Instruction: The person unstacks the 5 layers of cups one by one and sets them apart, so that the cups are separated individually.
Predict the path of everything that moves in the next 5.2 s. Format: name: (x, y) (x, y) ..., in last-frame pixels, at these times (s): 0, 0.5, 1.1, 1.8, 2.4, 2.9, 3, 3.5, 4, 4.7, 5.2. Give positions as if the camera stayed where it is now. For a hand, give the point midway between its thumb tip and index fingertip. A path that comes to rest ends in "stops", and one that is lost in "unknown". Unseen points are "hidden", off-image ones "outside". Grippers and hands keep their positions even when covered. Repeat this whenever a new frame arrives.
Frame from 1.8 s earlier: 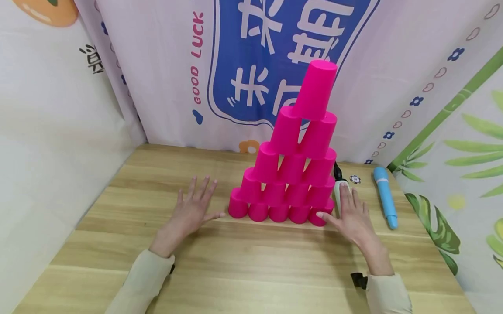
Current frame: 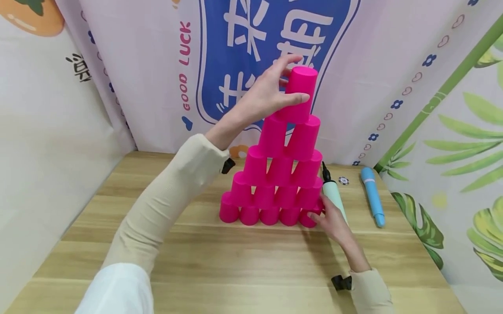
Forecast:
pink plastic cup: (298, 94) (225, 79) (198, 161) (205, 164) stops
pink plastic cup: (273, 135) (273, 135) (273, 135) (273, 135) (273, 133) (211, 111) (194, 122) (182, 164) (187, 162) stops
pink plastic cup: (303, 139) (303, 139) (303, 139) (303, 139) (303, 139) (303, 139) (303, 139) (303, 139) (303, 139) (304, 136) (233, 112)
left hand: (295, 79) (218, 67) (190, 151) (205, 136) (271, 118) (204, 100) (188, 112) (175, 156) (184, 137) (306, 124) (233, 104)

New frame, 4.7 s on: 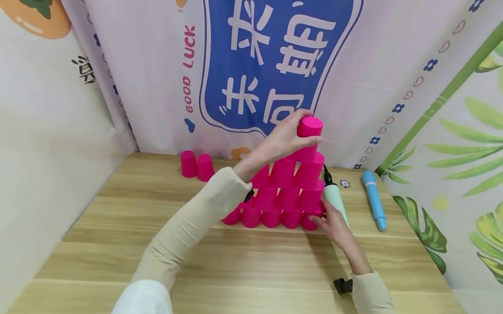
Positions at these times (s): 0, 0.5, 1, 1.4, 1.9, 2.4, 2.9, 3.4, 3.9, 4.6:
pink plastic cup: (307, 139) (237, 114) (196, 175) (201, 180) stops
pink plastic cup: (260, 176) (260, 176) (260, 176) (260, 176) (260, 176) (258, 163) (200, 167) (199, 198) stops
left hand: (309, 127) (237, 107) (190, 166) (195, 171) (232, 147) (249, 154) (193, 161) (191, 190) (191, 188) (282, 158)

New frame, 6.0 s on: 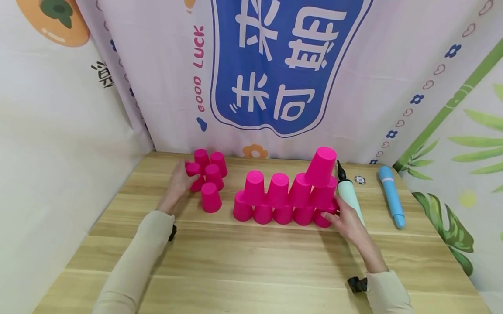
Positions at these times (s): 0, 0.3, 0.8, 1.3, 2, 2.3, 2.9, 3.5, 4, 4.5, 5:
pink plastic cup: (321, 167) (321, 167) (321, 167) (321, 167) (206, 159) (187, 180) (191, 189) stops
pink plastic cup: (254, 188) (254, 188) (254, 188) (254, 188) (254, 188) (254, 188) (254, 188) (248, 184) (199, 144) (179, 165) (179, 166)
left hand: (187, 168) (187, 158) (299, 144) (317, 157) (198, 148) (177, 168) (184, 177) (250, 177) (196, 137) (173, 159) (180, 141)

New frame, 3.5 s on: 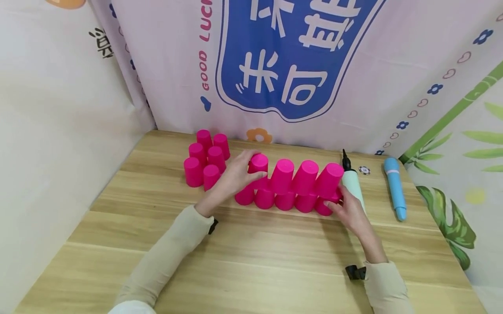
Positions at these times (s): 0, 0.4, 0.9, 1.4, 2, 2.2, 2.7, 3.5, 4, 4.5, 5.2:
pink plastic cup: (258, 171) (206, 125) (183, 148) stops
pink plastic cup: (281, 176) (281, 176) (281, 176) (281, 176) (284, 175) (283, 174) (171, 140) (175, 168) stops
pink plastic cup: (305, 177) (305, 177) (305, 177) (305, 177) (305, 177) (305, 177) (305, 177) (305, 177) (305, 177) (308, 177) (247, 171)
left hand: (255, 163) (200, 119) (175, 141) (183, 122) (282, 168) (278, 165) (167, 131) (167, 159) (212, 135) (306, 170) (246, 166)

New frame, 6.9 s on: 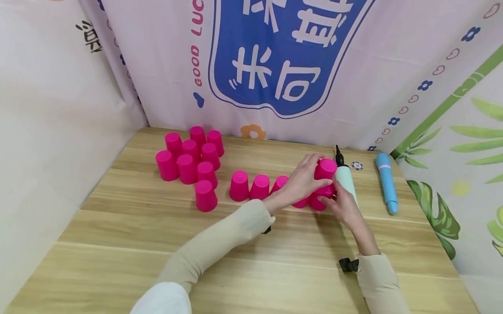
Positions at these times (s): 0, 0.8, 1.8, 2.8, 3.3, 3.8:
pink plastic cup: (324, 175) (229, 148) (184, 189) (184, 184) stops
pink plastic cup: (239, 186) (239, 186) (239, 186) (242, 187) (197, 159) (153, 173)
left hand: (321, 168) (225, 144) (175, 183) (242, 180) (194, 149) (144, 161)

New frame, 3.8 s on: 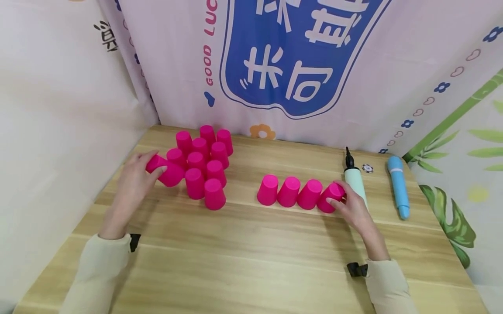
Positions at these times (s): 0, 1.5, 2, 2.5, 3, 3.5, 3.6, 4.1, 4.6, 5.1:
pink plastic cup: (164, 170) (171, 181) stops
pink plastic cup: (268, 190) (270, 191) (262, 190) (233, 180) (239, 185) (237, 180) stops
pink plastic cup: (288, 192) (288, 192) (288, 192) (288, 192) (288, 192) (288, 192) (292, 192) (280, 196) (241, 204) hidden
left hand: (156, 159) (270, 181) (260, 183) (231, 172) (236, 180) (290, 181) (296, 183) (281, 190) (241, 198) (256, 191)

